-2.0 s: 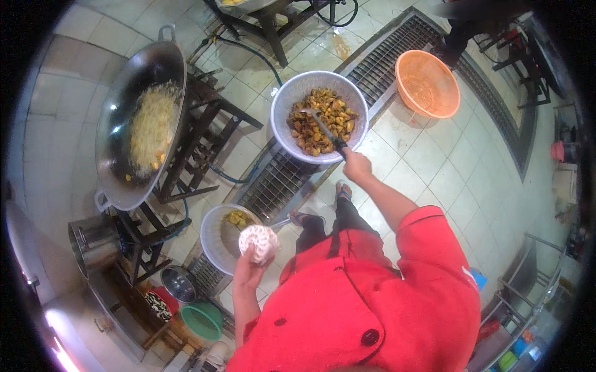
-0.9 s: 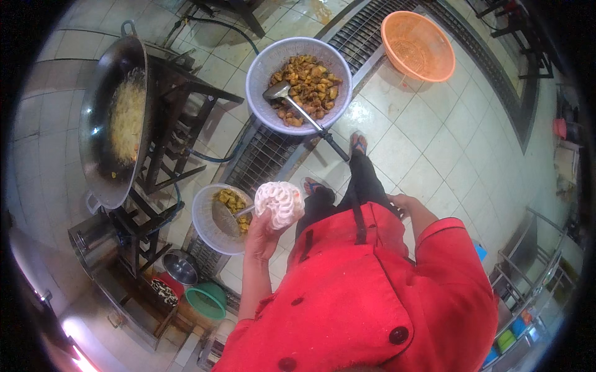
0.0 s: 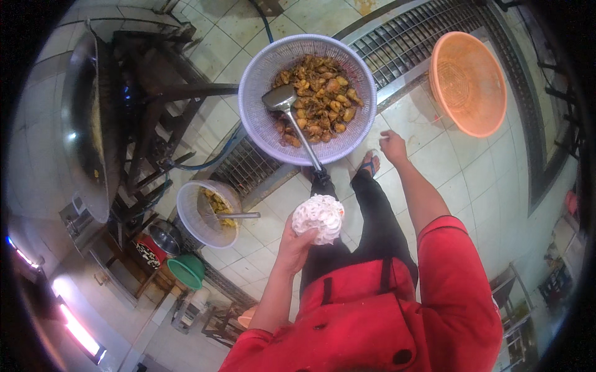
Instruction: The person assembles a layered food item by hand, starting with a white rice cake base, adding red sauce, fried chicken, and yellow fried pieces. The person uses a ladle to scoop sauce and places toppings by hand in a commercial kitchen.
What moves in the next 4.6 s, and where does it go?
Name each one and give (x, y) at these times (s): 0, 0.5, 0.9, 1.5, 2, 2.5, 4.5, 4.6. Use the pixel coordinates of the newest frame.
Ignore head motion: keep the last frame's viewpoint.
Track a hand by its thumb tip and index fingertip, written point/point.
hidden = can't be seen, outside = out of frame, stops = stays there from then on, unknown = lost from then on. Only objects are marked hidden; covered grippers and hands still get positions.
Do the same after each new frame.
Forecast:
right hand: (381, 141)/(382, 135) (336, 97)/(343, 91) (345, 87)/(348, 88) (350, 104)/(349, 105) (355, 101)/(356, 98) (343, 115)/(347, 107) (350, 133)/(348, 132) (351, 135)/(349, 133)

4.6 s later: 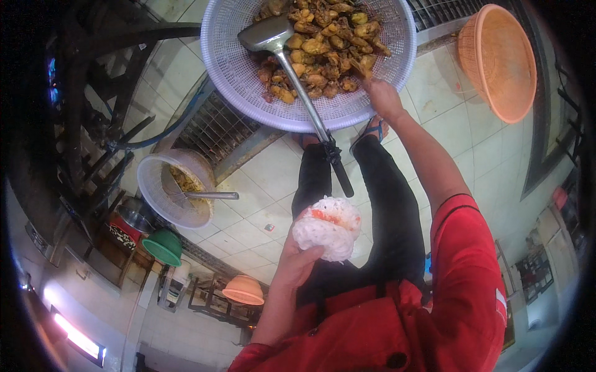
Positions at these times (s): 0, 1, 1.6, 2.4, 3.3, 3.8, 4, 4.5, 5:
round white lattice cracker: (327, 229) outside hidden outside (518, 320) (531, 287) (562, 242) hidden hidden
left hand: (323, 250)/(312, 211) outside unknown

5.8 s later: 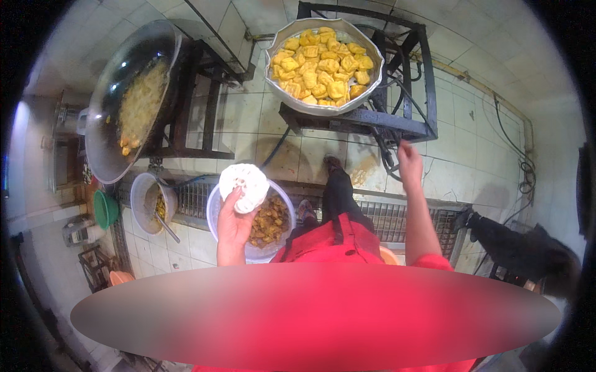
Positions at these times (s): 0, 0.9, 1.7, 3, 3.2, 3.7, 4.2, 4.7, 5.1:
round white lattice cracker: (244, 187) (250, 189) (253, 188) (257, 185) (256, 185) (266, 162) (274, 128) (266, 132) (264, 133)
yellow fried tofu piece: (337, 90) (337, 90) hidden (353, 83) (346, 81) (331, 69) (282, 112) (275, 121) (272, 121)
left hand: (237, 191)/(238, 180) (244, 189)/(242, 186) (251, 191)/(244, 188) (252, 188)/(248, 184) (251, 188)/(247, 183) (260, 168)/(258, 157) (264, 126)/(259, 128) (279, 125)/(248, 137) (272, 122)/(252, 129)
right hand: (400, 149)/(403, 145) (343, 90)/(343, 84) (335, 87)/(338, 83) (349, 80)/(348, 76) (342, 83)/(343, 76) (341, 61)/(335, 66) (287, 101)/(280, 97) (280, 108)/(270, 106) (276, 109)/(268, 106)

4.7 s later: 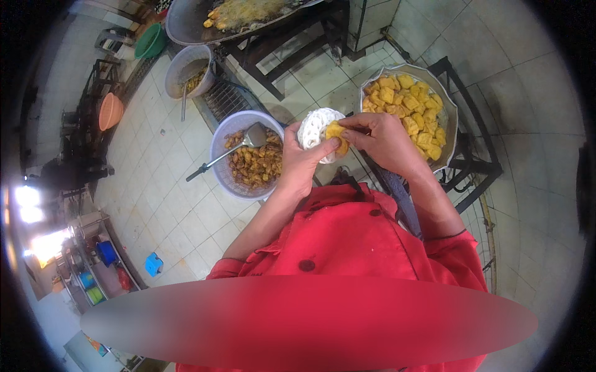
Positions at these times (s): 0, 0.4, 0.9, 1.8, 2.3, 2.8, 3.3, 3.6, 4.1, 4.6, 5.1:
round white lattice cracker: (322, 134) (321, 134) (315, 132) (183, 229) (171, 287) (172, 297) (147, 287) (138, 292) (143, 297) (153, 320) (152, 322)
yellow fried tofu piece: (336, 137) (334, 135) (321, 129) (181, 235) (174, 291) (173, 298) (147, 285) (139, 290) (144, 295) (153, 319) (152, 322)
left hand: (335, 142)/(308, 121) (333, 136)/(317, 120) (314, 133)/(309, 118) (173, 239)/(176, 219) (170, 300)/(170, 283) (172, 306)/(172, 296) (145, 289)/(151, 291) (137, 292)/(142, 296) (141, 298)/(147, 301) (151, 322)/(158, 322) (152, 324)/(157, 325)
right hand: (348, 135)/(345, 124) (346, 133)/(343, 122) (341, 113)/(335, 107) (150, 275)/(144, 264) (149, 330)/(149, 336) (162, 296)/(153, 298) (146, 280)/(142, 276) (137, 285)/(133, 281) (144, 292)/(141, 285) (151, 316)/(148, 310) (152, 320)/(149, 314)

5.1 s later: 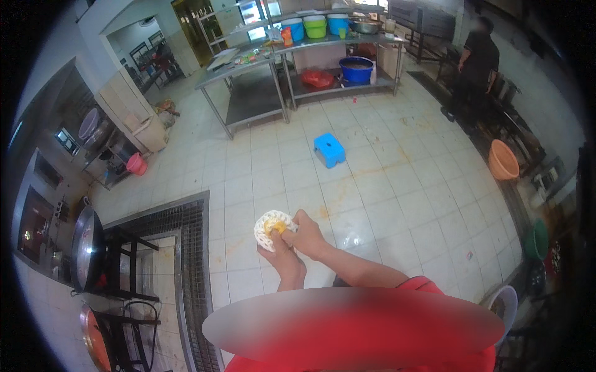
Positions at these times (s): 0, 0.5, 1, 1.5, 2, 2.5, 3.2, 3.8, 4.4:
round white lattice cracker: (276, 231) (246, 196) (194, 220) (162, 284) (141, 324) (161, 365) (128, 370) outside outside
yellow fried tofu piece: (276, 226) (243, 195) (193, 215) (150, 242) (136, 239) (103, 291) (81, 306) (102, 336) (99, 337)
left hand: (272, 234)/(265, 234) (240, 199)/(238, 196) (190, 222)/(191, 225) (161, 286)/(163, 285) (139, 326)/(143, 326) (159, 367)/(163, 367) outside outside outside
right hand: (282, 236)/(296, 226) (267, 191)/(267, 183) (198, 217)/(198, 205) (151, 239)/(154, 235) (135, 238)/(136, 235) (102, 289)/(103, 288) (82, 305)/(81, 303) (101, 334)/(100, 333) (98, 336)/(97, 333)

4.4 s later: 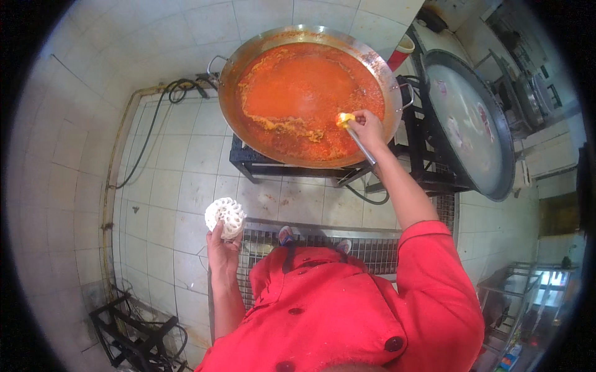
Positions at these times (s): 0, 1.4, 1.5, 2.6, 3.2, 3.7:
round white lattice cracker: (225, 218) (422, 253) (427, 255) (479, 291) (508, 258) (505, 286)
yellow fried tofu piece: (346, 120) (514, 333) (515, 333) (524, 339) (519, 271) (505, 287)
left hand: (221, 223)/(220, 217) (423, 251)/(420, 233) (427, 254)/(424, 237) (487, 285)/(480, 281) (512, 253)/(506, 251) (509, 281)/(503, 282)
right hand: (349, 123)/(354, 118) (510, 335)/(527, 324) (512, 336)/(527, 325) (523, 349)/(526, 347) (519, 273)/(519, 275) (516, 293)/(516, 293)

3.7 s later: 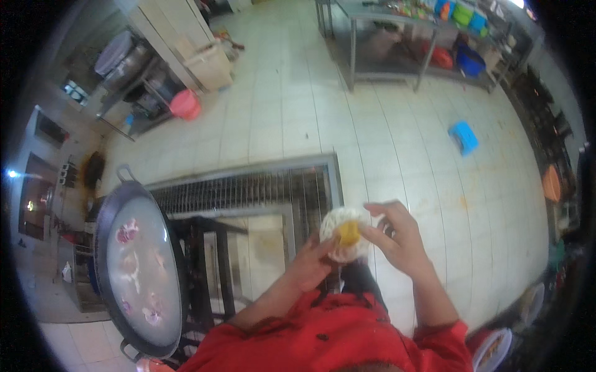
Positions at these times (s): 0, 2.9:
round white lattice cracker: (346, 233) (236, 23)
yellow fried tofu piece: (347, 232) (234, 22)
left hand: (331, 242)/(338, 226) (228, 22)/(235, 24)
right hand: (366, 228)/(369, 210) outside

